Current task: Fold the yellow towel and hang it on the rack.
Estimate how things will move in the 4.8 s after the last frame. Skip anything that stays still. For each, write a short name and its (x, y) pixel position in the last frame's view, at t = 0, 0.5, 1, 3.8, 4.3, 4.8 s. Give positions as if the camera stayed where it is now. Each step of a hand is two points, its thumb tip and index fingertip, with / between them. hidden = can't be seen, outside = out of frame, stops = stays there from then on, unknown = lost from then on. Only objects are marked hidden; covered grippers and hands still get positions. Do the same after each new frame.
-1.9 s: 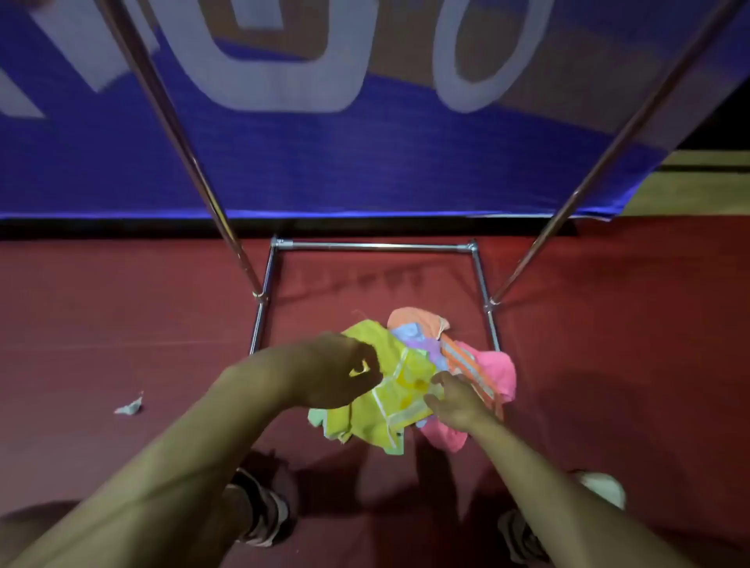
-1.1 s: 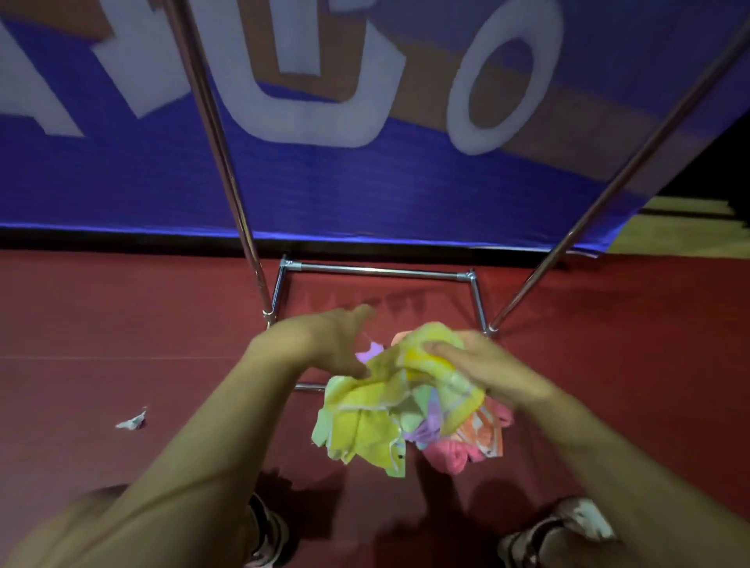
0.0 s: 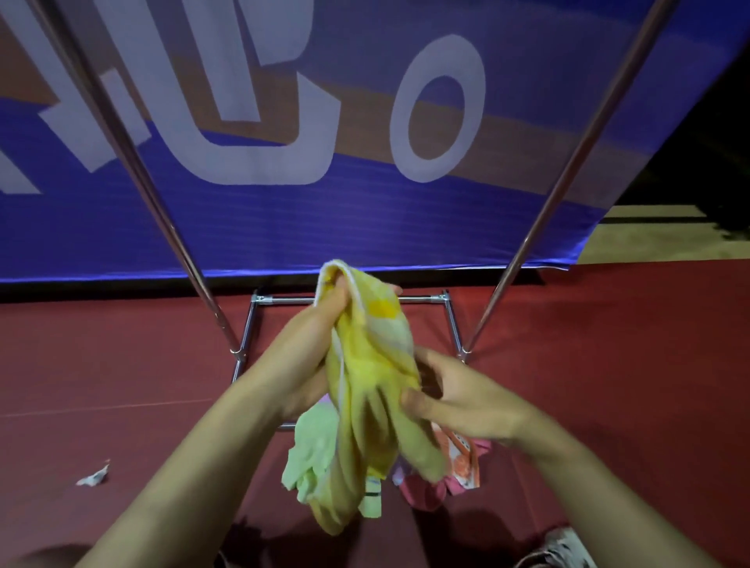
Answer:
yellow towel: (369, 392) (320, 418) (345, 404) hidden (353, 424) (361, 424)
left hand: (352, 273)/(395, 294) (361, 336)/(351, 356) (359, 308)/(375, 314) unknown
right hand: (389, 392)/(380, 364) (356, 415)/(354, 365) (377, 393)/(367, 369) unknown

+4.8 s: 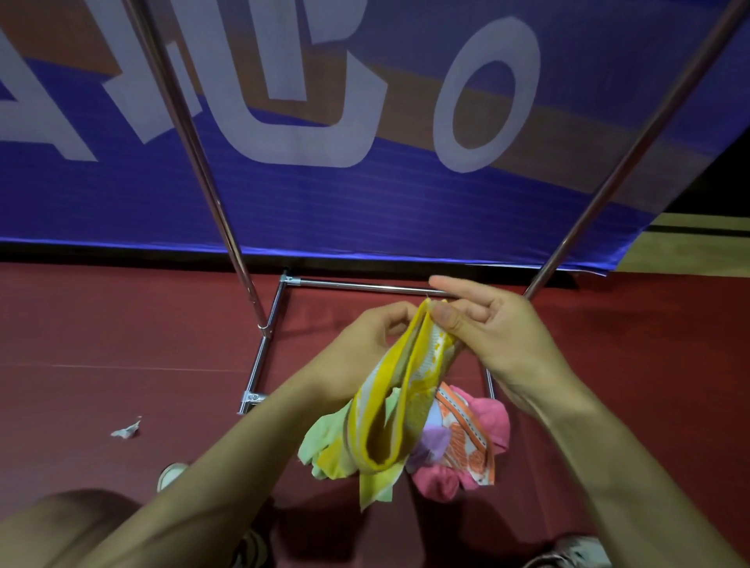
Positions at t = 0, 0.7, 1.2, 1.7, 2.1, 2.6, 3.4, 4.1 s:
yellow towel: (390, 398) (395, 401) (388, 403) (364, 380) (334, 361) (322, 350) (317, 354) (322, 385)
left hand: (432, 350)/(437, 336) (426, 321)/(434, 335) (414, 332)/(424, 334) (384, 270)/(385, 288) (263, 196)/(274, 211) (232, 189)/(250, 204) (219, 189)/(236, 205) (306, 241)/(304, 252)
right hand: (434, 307)/(426, 281) (434, 305)/(432, 305) (425, 317)/(419, 323) (385, 384)/(388, 379) (393, 415)/(407, 407) (416, 416)/(443, 405) (440, 427)/(461, 410) (433, 388)/(438, 383)

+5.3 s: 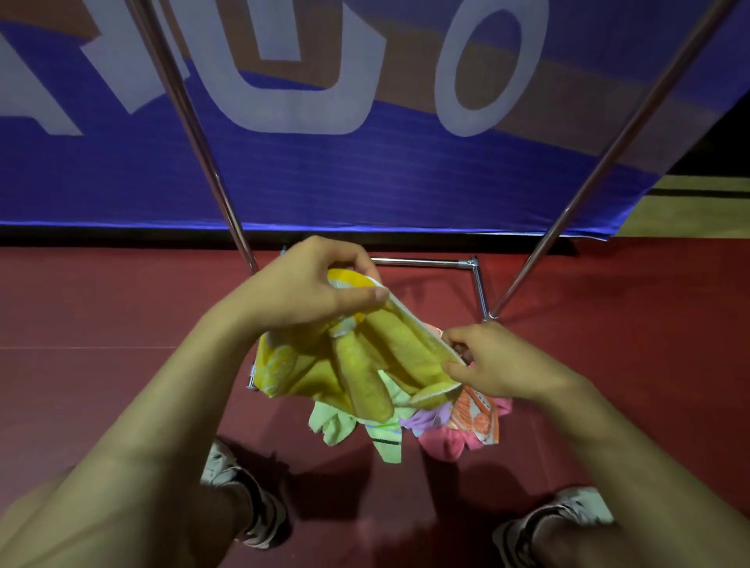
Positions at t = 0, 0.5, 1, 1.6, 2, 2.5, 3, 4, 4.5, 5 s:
yellow towel: (352, 357) (343, 328) (347, 345) (376, 378) (380, 386) (370, 369) (390, 377) (408, 395) (398, 385) (380, 356)
left hand: (388, 290)/(374, 290) (336, 252)/(316, 257) (309, 264)/(318, 245) (432, 325)/(409, 305) (433, 324)/(424, 313) (393, 278)/(390, 293) (409, 303)/(398, 311) (454, 359)/(447, 310) (436, 329)/(435, 272) (401, 279)/(384, 282)
right hand: (448, 367)/(458, 364) (448, 370)/(447, 369) (429, 370)/(414, 362) (443, 296)/(417, 296) (424, 319)/(414, 284) (454, 298)/(435, 297) (460, 282)/(457, 296) (439, 288)/(448, 312) (435, 304)/(435, 310) (442, 352)/(455, 359)

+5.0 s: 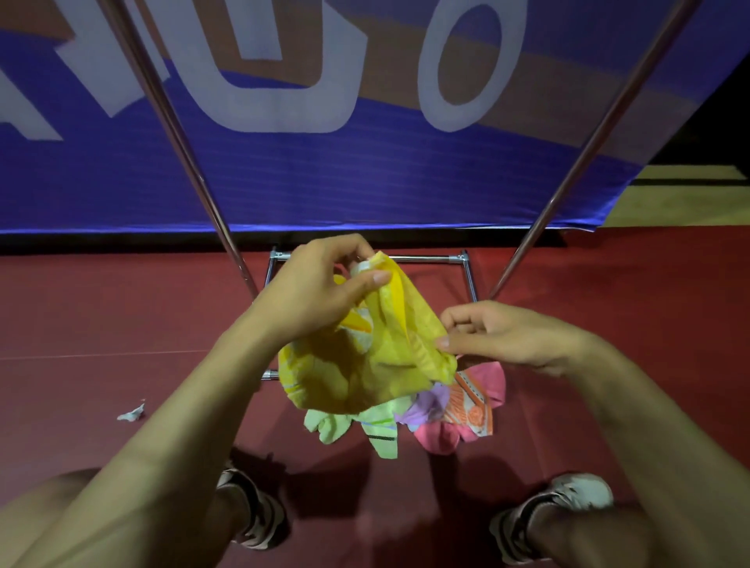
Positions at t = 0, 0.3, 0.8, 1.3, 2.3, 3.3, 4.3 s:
yellow towel: (369, 351) (370, 344) (375, 363) (405, 372) (405, 320) (407, 352) (403, 379)
left hand: (387, 274)/(370, 278) (388, 280)/(371, 283) (418, 297)/(410, 299) (364, 326)/(337, 300) (300, 281)/(304, 270) (294, 247)/(301, 238) (305, 279)/(336, 265)
right hand: (430, 346)/(444, 352) (452, 321)/(462, 318) (409, 320)/(411, 305) (489, 267)/(497, 273) (568, 268)/(543, 269) (515, 284)/(489, 303) (475, 328)/(483, 337)

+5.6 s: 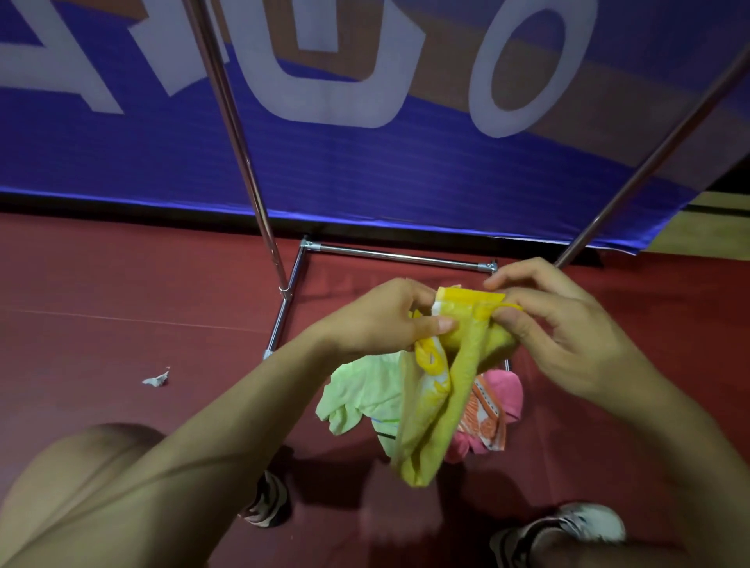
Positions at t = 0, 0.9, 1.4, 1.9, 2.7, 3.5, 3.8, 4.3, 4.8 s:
yellow towel: (443, 381) (429, 381) (446, 396) (432, 396) (460, 364) (457, 375) (442, 380) (425, 346) (442, 353)
left hand: (450, 322)/(450, 330) (437, 324)/(447, 318) (420, 306)/(424, 262) (404, 319)/(405, 277) (425, 315)/(447, 304) (444, 328)/(447, 329) (420, 316)/(427, 318) (247, 259)/(244, 259) (220, 276)/(213, 292)
right hand: (496, 306)/(485, 317) (474, 328)/(466, 327) (416, 347)/(427, 327) (424, 353)/(411, 347) (458, 313)/(460, 303) (444, 318)/(460, 318) (443, 323)/(452, 306) (608, 310)/(606, 310) (670, 345)/(670, 356)

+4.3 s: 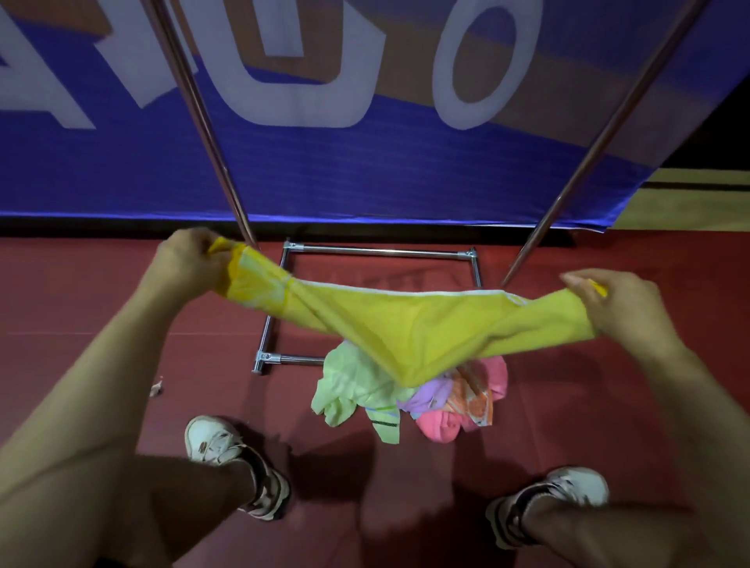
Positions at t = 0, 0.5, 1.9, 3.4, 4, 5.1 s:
yellow towel: (404, 328) (421, 334) (388, 326) (225, 88) outside outside
left hand: (230, 260)/(227, 261) (206, 278)/(200, 294) (400, 275)/(399, 261) (194, 252)/(166, 250) (173, 147)/(163, 145) (283, 210)/(288, 203)
right hand: (568, 281)/(567, 282) (626, 309)/(627, 320) (420, 258)/(406, 251) outside unknown

